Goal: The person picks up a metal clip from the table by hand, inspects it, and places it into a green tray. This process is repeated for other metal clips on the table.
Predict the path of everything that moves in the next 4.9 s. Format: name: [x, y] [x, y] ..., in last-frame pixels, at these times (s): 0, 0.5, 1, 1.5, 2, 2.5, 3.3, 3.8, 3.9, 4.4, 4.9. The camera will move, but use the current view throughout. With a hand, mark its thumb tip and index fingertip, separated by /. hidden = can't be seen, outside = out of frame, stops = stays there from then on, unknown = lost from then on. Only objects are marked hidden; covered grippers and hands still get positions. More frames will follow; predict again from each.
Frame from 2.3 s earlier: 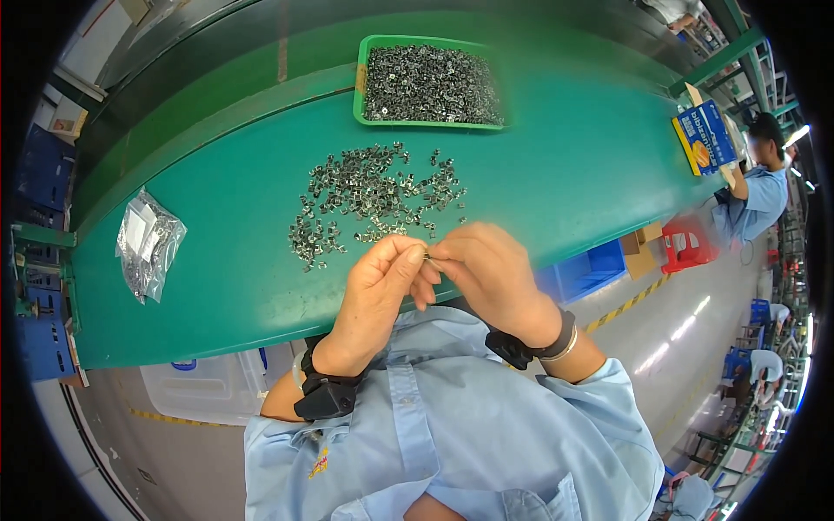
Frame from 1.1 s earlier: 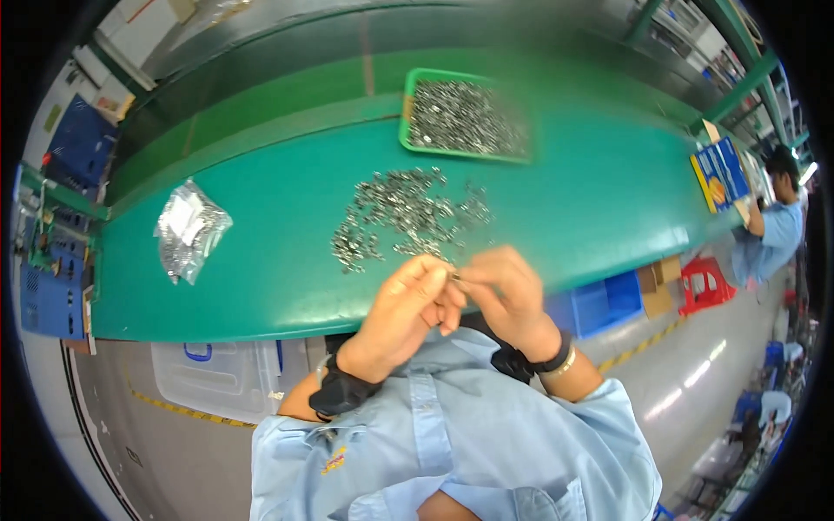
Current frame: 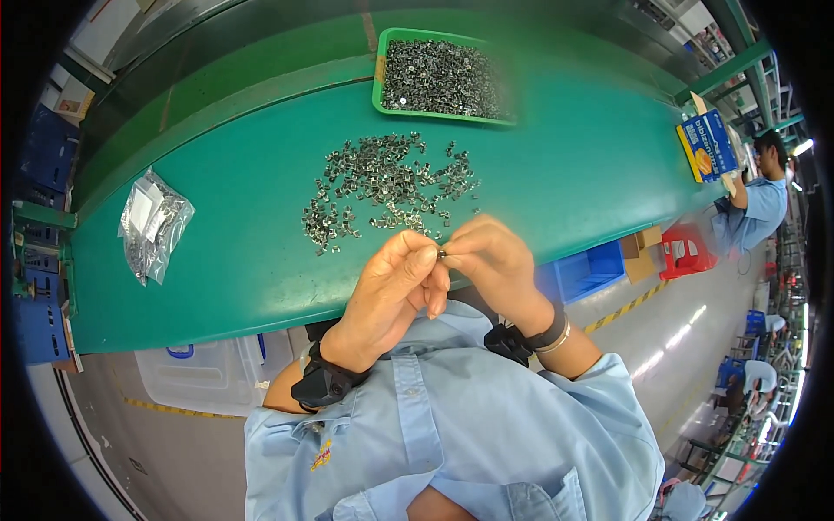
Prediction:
small metal clip: [440, 253] [440, 248] [448, 234] hidden hidden hidden hidden hidden hidden hidden hidden
small metal clip: hidden hidden hidden hidden [467, 216] [434, 243] [427, 244] [427, 243] [431, 242] [443, 245] [446, 252]
left hand: [421, 245]/[435, 253] [426, 247]/[437, 250] [423, 249]/[440, 247] [416, 248]/[434, 240] [436, 243]/[448, 236] [419, 235]/[434, 243] [413, 236]/[433, 249] [413, 237]/[439, 252] stops
right hand: [445, 260]/[451, 251] [446, 257]/[452, 250] [459, 233]/[465, 224] [493, 168]/[493, 157] [477, 224]/[482, 210] [443, 255]/[445, 239] [440, 254]/[441, 236] [443, 251]/[446, 237] [447, 250]/[449, 237] [451, 253]/[457, 241] [454, 259]/[459, 247]

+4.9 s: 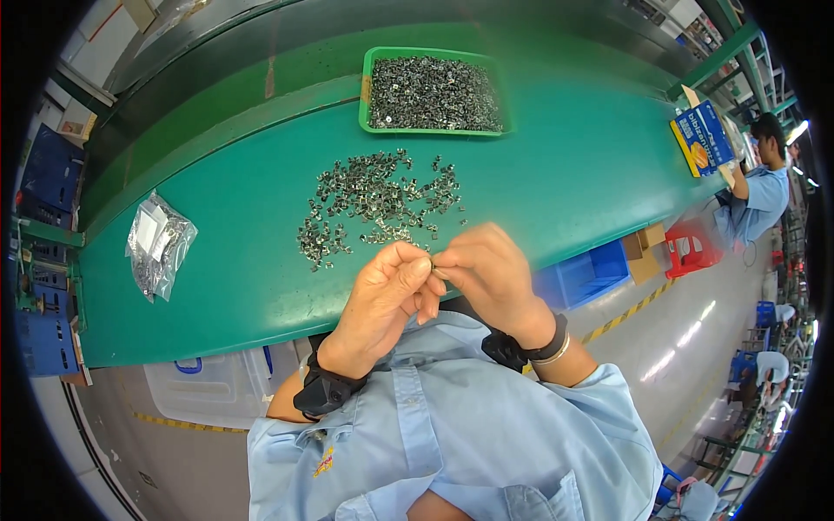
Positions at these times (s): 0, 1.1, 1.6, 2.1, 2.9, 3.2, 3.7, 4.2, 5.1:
small metal clip: [433, 264] [440, 277] [441, 277] [451, 247] hidden hidden hidden hidden hidden
small metal clip: [463, 221] [463, 221] [463, 221] [463, 221] [465, 223] [463, 240] [438, 266] [441, 261] [451, 272]
left hand: [418, 260]/[427, 265] [423, 266]/[435, 272] [429, 267]/[431, 273] [423, 252]/[436, 258] [410, 254]/[424, 250] [423, 254]/[438, 253] [426, 258]/[439, 267] [427, 258]/[440, 263] [437, 265]/[441, 273]
right hand: [442, 270]/[444, 259] [446, 281]/[453, 273] [445, 280]/[451, 273] [458, 242]/[463, 236] [479, 226]/[470, 218] [471, 254]/[470, 238] [451, 273]/[453, 264] [451, 271]/[451, 260] [457, 280]/[461, 272]

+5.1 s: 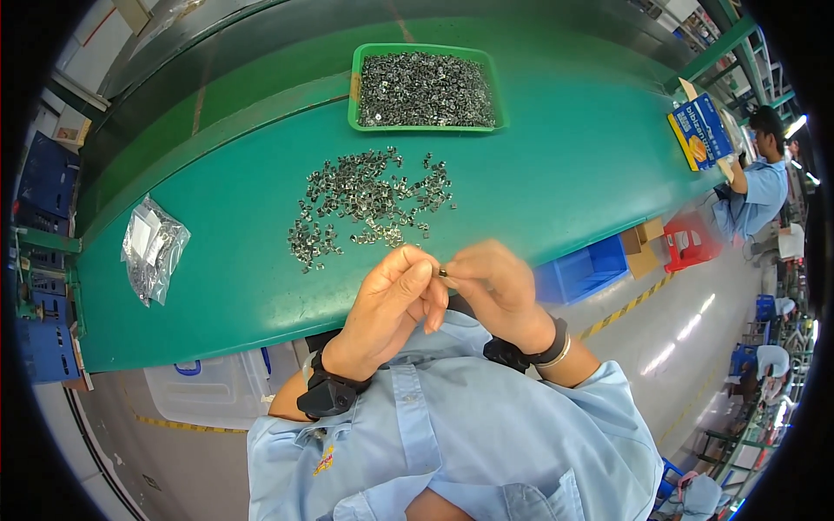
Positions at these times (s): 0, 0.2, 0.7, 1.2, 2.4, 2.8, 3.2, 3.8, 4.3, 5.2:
small metal clip: hidden hidden hidden hidden [453, 198] [431, 261] [430, 266] [436, 277] [437, 265] [441, 275]
left hand: [427, 265]/[432, 274] [421, 270]/[429, 279] [426, 271]/[427, 281] [419, 257]/[430, 269] [414, 254]/[430, 252] [416, 257]/[432, 258] [415, 260]/[431, 263] [421, 267]/[430, 273] [426, 257]/[432, 266] [425, 264]/[431, 275]
right hand: [448, 280]/[451, 272] [444, 285]/[451, 276] [445, 284]/[446, 279] [442, 275]/[446, 267] [466, 209]/[463, 195] [441, 270]/[442, 255] [442, 273]/[444, 260] [446, 283]/[448, 271] [447, 272]/[449, 261] [445, 280]/[448, 272]

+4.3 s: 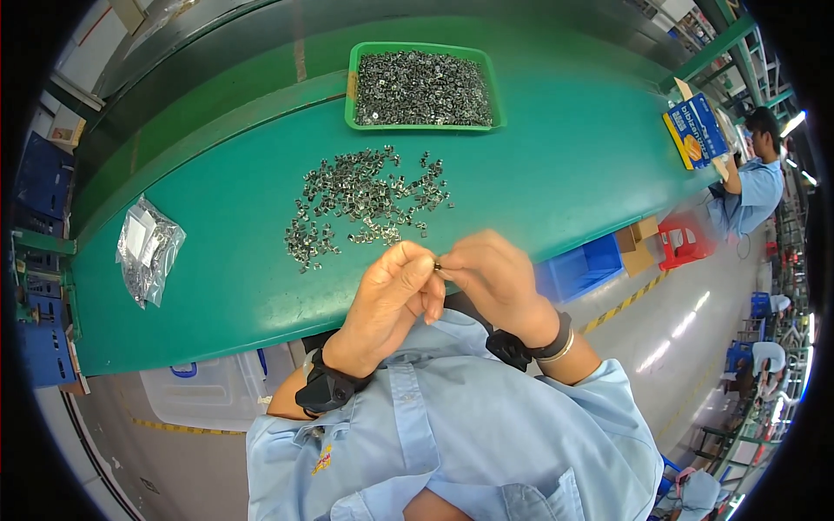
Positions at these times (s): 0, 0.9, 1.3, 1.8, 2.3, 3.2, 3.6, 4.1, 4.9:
small metal clip: hidden hidden hidden hidden [472, 181] [471, 194] [435, 260] [431, 267] [428, 269]
left hand: [425, 256]/[431, 265] [425, 264]/[430, 274] [422, 255]/[433, 265] [403, 252]/[420, 251] [405, 254]/[421, 251] [413, 254]/[428, 252] [420, 257]/[436, 259] [419, 263]/[431, 265] [415, 265]/[424, 266]
right hand: [446, 271]/[449, 260] [444, 279]/[448, 271] [447, 270]/[452, 261] [455, 110]/[452, 102] [481, 188]/[481, 179] [480, 206]/[480, 193] [443, 268]/[448, 253] [444, 275]/[444, 261] [438, 277]/[439, 264]

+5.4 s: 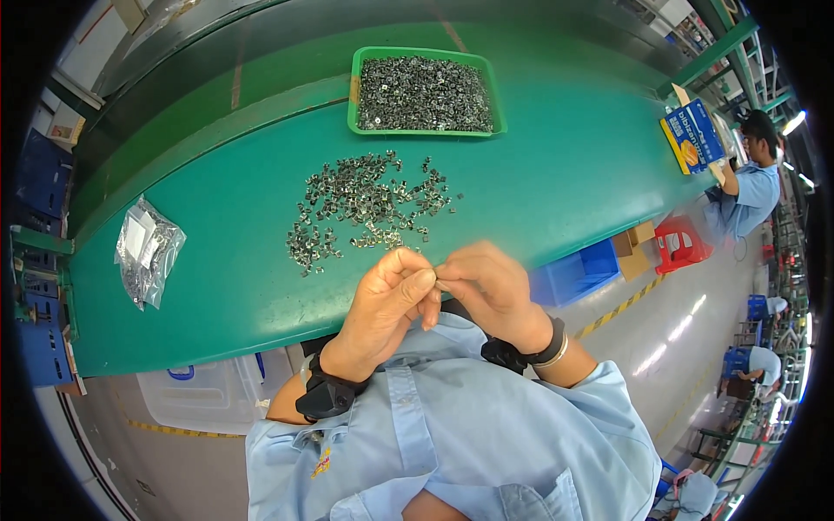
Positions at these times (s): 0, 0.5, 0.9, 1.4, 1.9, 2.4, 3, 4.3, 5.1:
small metal clip: [459, 195] [459, 195] [459, 195] [459, 195] [459, 195] [432, 255] [429, 260] [437, 280] hidden
left hand: [422, 273]/[427, 277] [417, 272]/[423, 279] [422, 267]/[426, 276] [405, 253]/[422, 260] [406, 259]/[423, 265] [425, 259]/[436, 253] [415, 259]/[435, 258] [422, 271]/[430, 277] [402, 251]/[419, 249]
right hand: [441, 283]/[444, 272] [440, 286]/[444, 277] [439, 283]/[445, 276] [482, 106]/[481, 103] [470, 201]/[471, 188] [449, 264]/[445, 250] [443, 268]/[443, 254] [447, 285]/[450, 277] [472, 114]/[475, 104]

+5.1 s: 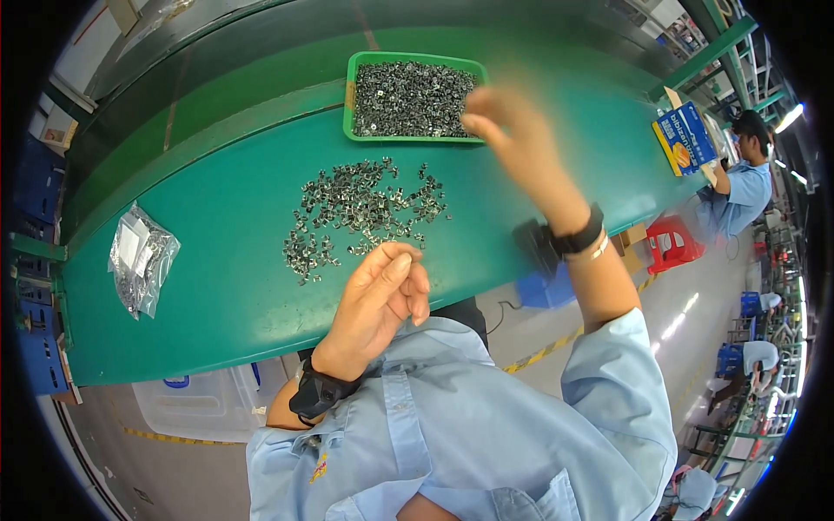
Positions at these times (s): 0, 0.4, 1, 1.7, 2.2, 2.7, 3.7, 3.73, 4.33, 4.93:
small metal clip: hidden [435, 184] [430, 256] [430, 268] [434, 276] [441, 281] [442, 238] [446, 213] hidden hidden
small metal clip: hidden [421, 167] [421, 167] [421, 167] [421, 167] [421, 167] [421, 167] [421, 167] [421, 171] [443, 249]
left hand: [398, 258]/[416, 256] [406, 266]/[421, 266] [418, 260]/[429, 258] [415, 268]/[427, 270] [422, 271]/[434, 278] [427, 277]/[433, 283] [417, 266]/[428, 265] [409, 262]/[422, 260] [404, 264]/[419, 257] [426, 259]/[440, 253]
right hand: [467, 120]/[469, 110] [449, 184]/[445, 173] [445, 266]/[445, 253] [442, 276]/[445, 265] [445, 284]/[446, 274] [448, 285]/[450, 275] [450, 244]/[455, 237] [453, 217]/[456, 211] [436, 172]/[428, 162] [447, 252]/[451, 239]

